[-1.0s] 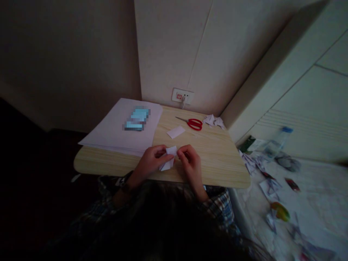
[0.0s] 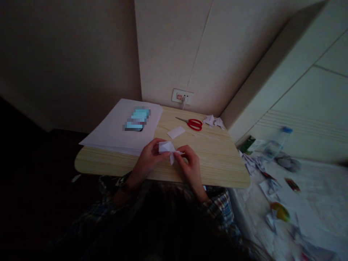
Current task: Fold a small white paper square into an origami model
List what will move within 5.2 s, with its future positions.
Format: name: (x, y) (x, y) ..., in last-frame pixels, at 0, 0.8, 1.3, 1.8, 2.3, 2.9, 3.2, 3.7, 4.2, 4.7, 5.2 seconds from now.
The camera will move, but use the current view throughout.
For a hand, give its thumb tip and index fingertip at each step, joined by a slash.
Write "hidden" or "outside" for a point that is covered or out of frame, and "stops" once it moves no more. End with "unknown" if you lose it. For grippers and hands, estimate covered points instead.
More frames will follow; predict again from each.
white folded origami paper: (169, 150) (169, 150) (172, 157) (171, 157) (172, 153) (173, 152) (172, 151) (171, 152) (170, 152) (170, 155) (172, 160)
left hand: (172, 153)/(166, 144) (173, 154)/(167, 147) (177, 158)/(175, 158) (177, 157)/(174, 157) (172, 155)/(170, 156) (173, 152)/(170, 156) (174, 153)/(169, 157) (177, 155)/(173, 151) (175, 153)/(172, 146) (177, 156)/(175, 154) (179, 162)/(178, 159)

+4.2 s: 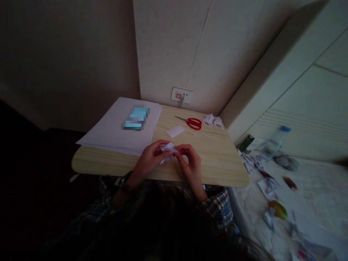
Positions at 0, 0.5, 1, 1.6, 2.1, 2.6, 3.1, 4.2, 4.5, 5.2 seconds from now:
white folded origami paper: (169, 151) (170, 154) (171, 159) (170, 159) (169, 160) (168, 159) (170, 159) (170, 160) (169, 159) (172, 156)
left hand: (174, 152)/(171, 145) (177, 155)/(175, 153) (178, 161)/(177, 159) (177, 158)/(175, 156) (176, 159)/(176, 156) (175, 157)/(173, 156) (176, 157)/(175, 156) (176, 157)/(175, 157) (176, 155)/(173, 157) (175, 157)/(170, 157)

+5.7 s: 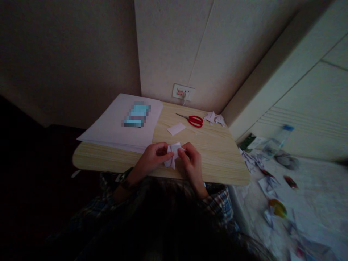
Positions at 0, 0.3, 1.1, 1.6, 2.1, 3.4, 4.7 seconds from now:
left hand: (176, 155)/(171, 155) (177, 153)/(171, 154) (172, 149)/(168, 144) (173, 150)/(170, 145) (171, 149)/(169, 146) (172, 150)/(171, 143) (173, 151)/(171, 143)
right hand: (179, 148)/(180, 156) (178, 149)/(177, 152) (173, 152)/(172, 154) (180, 151)/(179, 145) (179, 150)/(176, 150) (179, 148)/(179, 151) (179, 149)/(179, 152)

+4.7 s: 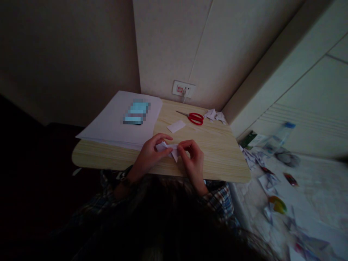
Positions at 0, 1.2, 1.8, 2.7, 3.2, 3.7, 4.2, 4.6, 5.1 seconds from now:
right hand: (179, 146)/(179, 150) (177, 146)/(180, 145) (180, 145)/(180, 152) (172, 148)/(175, 154) (172, 149)/(174, 151) (178, 147)/(177, 151) (176, 147)/(174, 150) stops

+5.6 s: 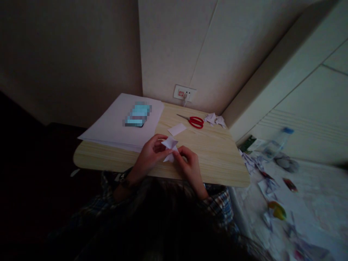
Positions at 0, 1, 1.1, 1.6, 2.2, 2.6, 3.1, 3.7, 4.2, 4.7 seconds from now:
white folded origami paper: (170, 148) (174, 153) (175, 153) (174, 153) (178, 159) (178, 154) (178, 143) (170, 142) (173, 145) (175, 145)
left hand: (175, 151)/(167, 141) (176, 154)/(172, 143) (176, 154)/(172, 143) (175, 155)/(173, 144) (179, 158)/(177, 146) (177, 155)/(174, 145) (169, 141)/(168, 147) (174, 146)/(170, 143) (176, 151)/(169, 143) (177, 153)/(169, 145)
right hand: (173, 151)/(174, 159) (175, 150)/(178, 154) (175, 150)/(179, 155) (180, 149)/(180, 158) (177, 150)/(178, 157) (181, 148)/(181, 153) (184, 149)/(181, 145) (180, 153)/(171, 150) (173, 152)/(175, 153) (174, 152)/(176, 155)

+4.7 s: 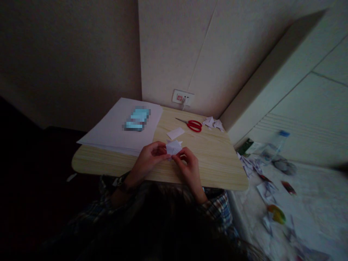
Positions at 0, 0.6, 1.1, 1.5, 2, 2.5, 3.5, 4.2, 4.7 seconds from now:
left hand: (175, 156)/(168, 149) (175, 155)/(168, 149) (174, 157)/(167, 159) (171, 153)/(166, 156) (170, 154)/(166, 156) (171, 153)/(168, 153) (170, 153)/(168, 148) (173, 154)/(166, 150) (171, 152)/(165, 147)
right hand: (172, 155)/(175, 159) (172, 155)/(175, 158) (173, 155)/(175, 157) (172, 155)/(174, 157) (172, 155)/(176, 159) (175, 154)/(176, 158) (175, 153)/(177, 155) (179, 152)/(176, 151) (177, 153)/(178, 156)

